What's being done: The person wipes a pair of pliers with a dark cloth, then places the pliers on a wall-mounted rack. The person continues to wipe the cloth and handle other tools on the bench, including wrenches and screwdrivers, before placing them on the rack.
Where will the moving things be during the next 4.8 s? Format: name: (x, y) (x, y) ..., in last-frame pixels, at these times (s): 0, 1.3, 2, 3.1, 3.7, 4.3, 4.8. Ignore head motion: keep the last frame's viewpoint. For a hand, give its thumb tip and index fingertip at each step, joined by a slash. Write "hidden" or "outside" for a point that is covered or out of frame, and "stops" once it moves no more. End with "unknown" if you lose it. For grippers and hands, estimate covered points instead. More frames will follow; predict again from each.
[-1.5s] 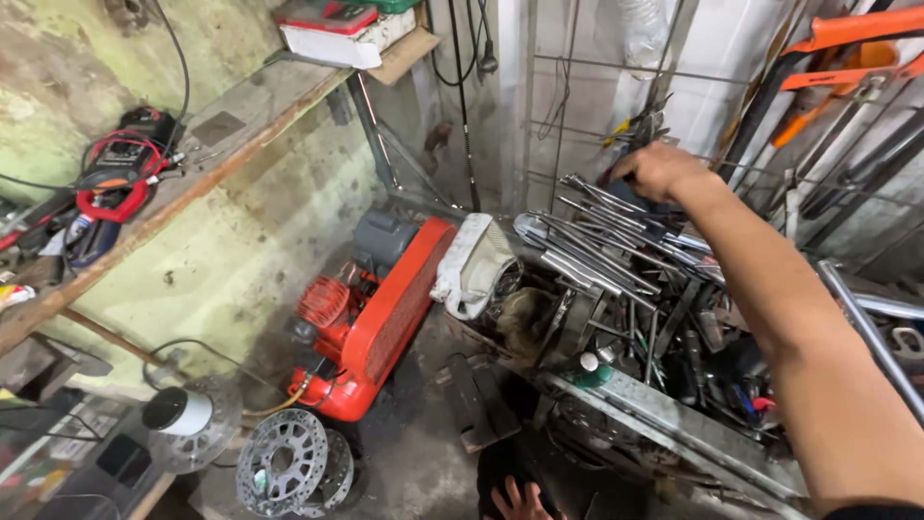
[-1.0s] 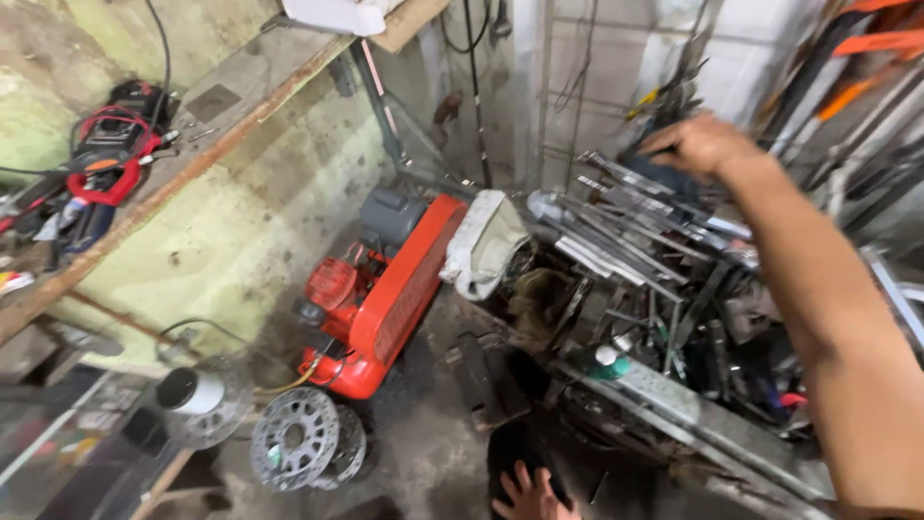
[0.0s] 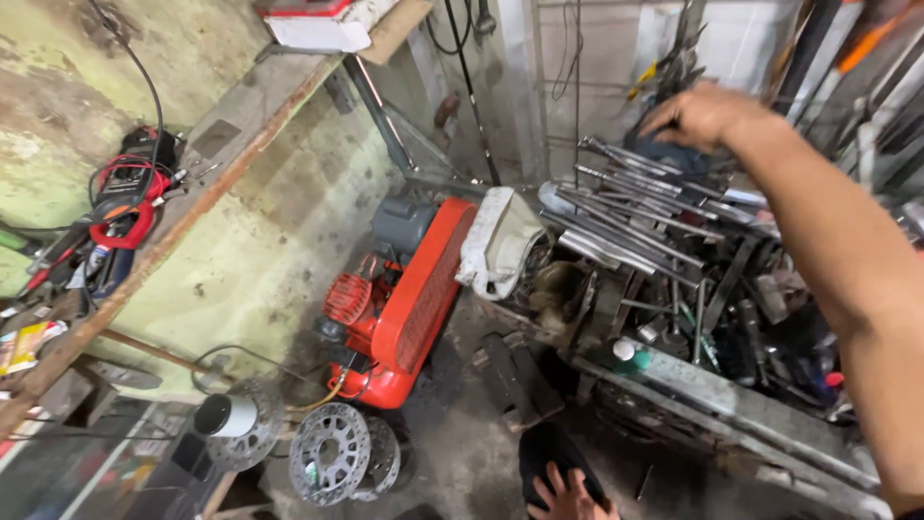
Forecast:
dark blue-grey cloth: (664, 152) (672, 143) (698, 146) (661, 137) (652, 137) (699, 193) (695, 136)
left hand: (610, 496)/(577, 472) (586, 453)/(573, 456) (577, 451)/(574, 462) (607, 472)/(585, 456) (599, 490)/(568, 468) (605, 492)/(573, 464) (621, 482)/(592, 469)
right hand: (654, 147)/(638, 136) (656, 136)/(637, 123) (672, 131)/(653, 121) (661, 130)/(643, 122) (666, 149)/(654, 139) (693, 157)/(695, 138) (679, 122)/(700, 103)

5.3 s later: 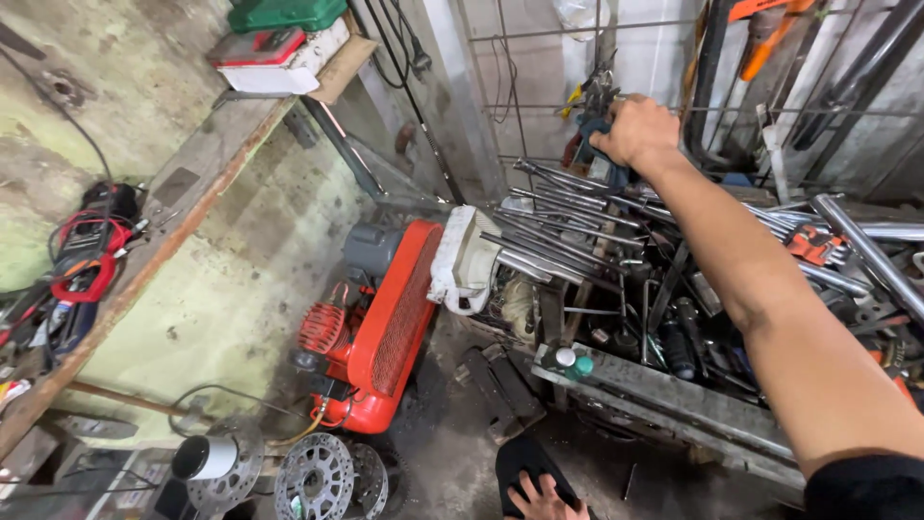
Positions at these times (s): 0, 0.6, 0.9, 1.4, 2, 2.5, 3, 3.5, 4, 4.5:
dark blue-grey cloth: (599, 147) (653, 169) (621, 153) (646, 172) (608, 157) (662, 200) (639, 190) (638, 206) (620, 188) (622, 197)
left hand: (580, 495)/(551, 478) (588, 489)/(559, 469) (580, 502)/(546, 477) (578, 502)/(543, 478) (572, 506)/(535, 479) (566, 510)/(532, 485) (562, 504)/(530, 478) (563, 505)/(532, 481) (562, 503)/(530, 476) (586, 513)/(557, 479)
right hand: (592, 141)/(611, 119) (641, 148)/(659, 136) (600, 135)/(614, 118) (636, 149)/(666, 132) (589, 144)/(599, 126) (649, 167)/(665, 154) (613, 171)/(622, 153) (607, 189)/(609, 173) (592, 183)/(593, 168) (594, 189)/(595, 174)

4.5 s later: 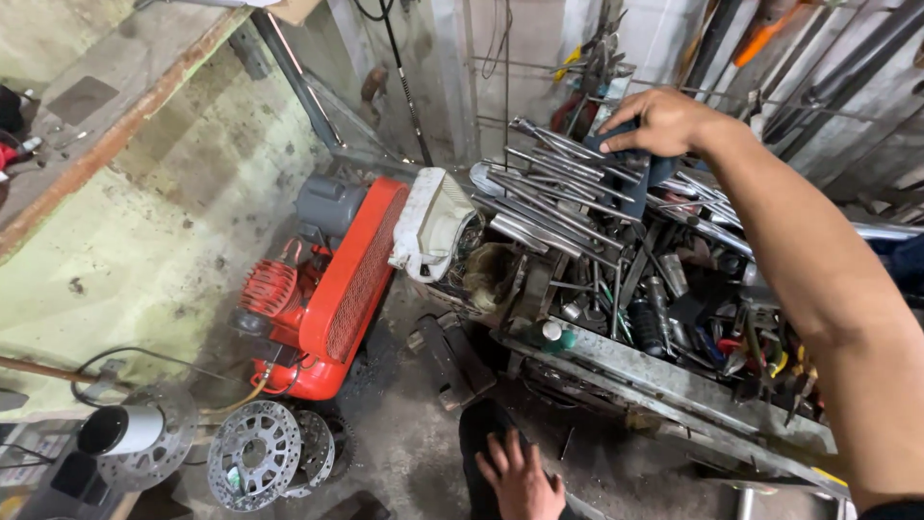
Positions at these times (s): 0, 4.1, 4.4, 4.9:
dark blue-grey cloth: (630, 165) (648, 155) (654, 150) (657, 164)
left hand: (559, 482)/(531, 449) outside outside (543, 448)/(529, 445)
right hand: (603, 153)/(601, 137) (628, 145)/(633, 129) (635, 130)/(643, 114) (642, 135)/(649, 119)

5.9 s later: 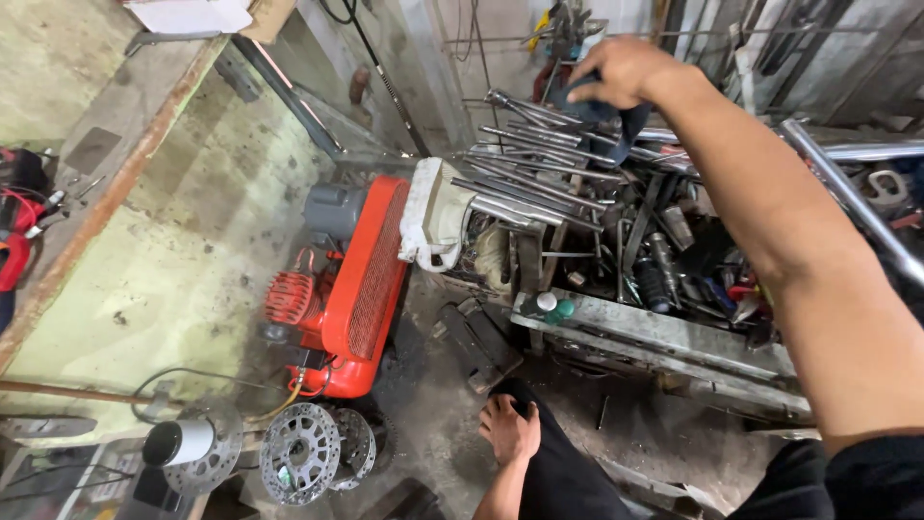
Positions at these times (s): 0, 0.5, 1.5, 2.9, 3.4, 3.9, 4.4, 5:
dark blue-grey cloth: (606, 116) (574, 89) (586, 116) (612, 190) (704, 241) (676, 448) (706, 452) (729, 462)
left hand: (532, 404)/(512, 402) (536, 404)/(516, 403) (531, 398)/(511, 397) (527, 401)/(508, 401) (541, 405)/(524, 397) (636, 447)/(647, 412) (702, 478)/(696, 468) (726, 478)/(717, 461)
right hand: (574, 96)/(577, 76) (556, 79)/(567, 58) (579, 98)/(580, 88) (616, 141)/(600, 152) (750, 186)/(718, 180) (730, 456)/(710, 424) (719, 483)/(730, 448) (747, 503)/(728, 476)

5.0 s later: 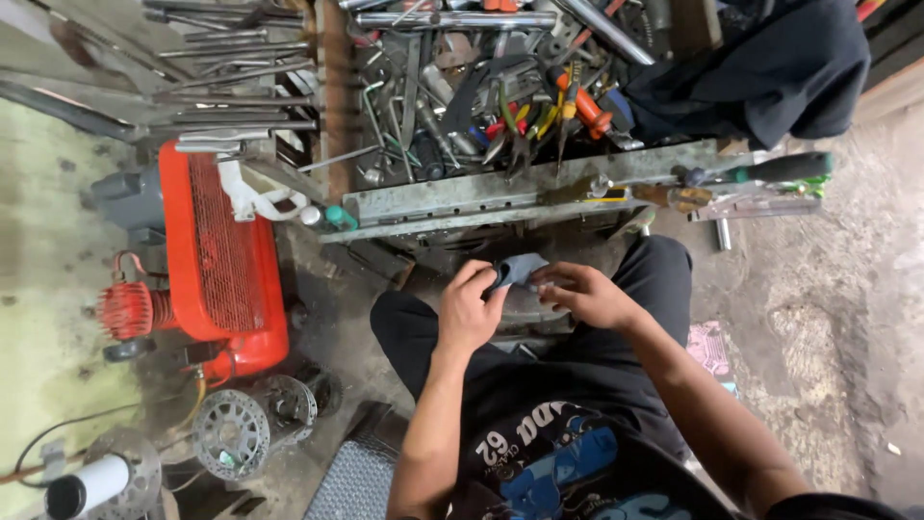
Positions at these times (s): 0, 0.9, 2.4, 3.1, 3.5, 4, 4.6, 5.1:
dark blue-grey cloth: (517, 272) (497, 271) (416, 275) (370, 213) (382, 214) (381, 220) (363, 220) (363, 220)
left hand: (505, 285)/(496, 275) (511, 276)/(497, 265) (315, 290)/(315, 279) (334, 225)/(301, 203) (358, 220)/(323, 197) (365, 219)/(320, 192) (351, 248)/(287, 236) (324, 293)/(320, 308)
right hand: (545, 296)/(534, 282) (495, 341)/(496, 305) (461, 235)/(465, 228) (388, 189)/(383, 171) (503, 319)/(501, 301) (599, 301)/(601, 291) (598, 291)/(601, 277) (605, 265)/(601, 230)

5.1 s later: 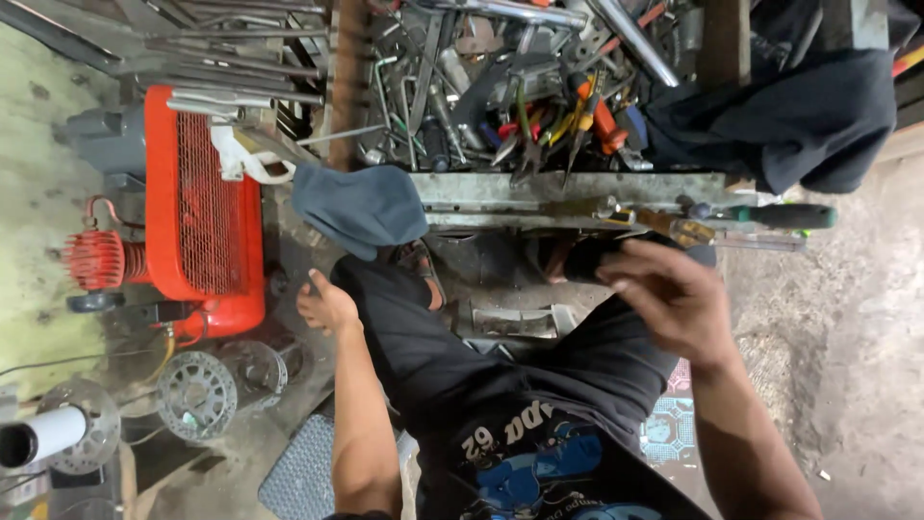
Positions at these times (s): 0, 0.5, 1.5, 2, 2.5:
orange-handled pliers: (608, 130) (608, 130) (617, 103) outside outside
left hand: (313, 271)/(307, 285) (331, 249)/(307, 275) (348, 237)/(329, 259) (347, 234)/(325, 256) (344, 230)/(325, 247)
right hand: (619, 288)/(620, 251) (605, 131)/(618, 85) (621, 121)/(630, 120) (745, 15)/(752, 10) outside

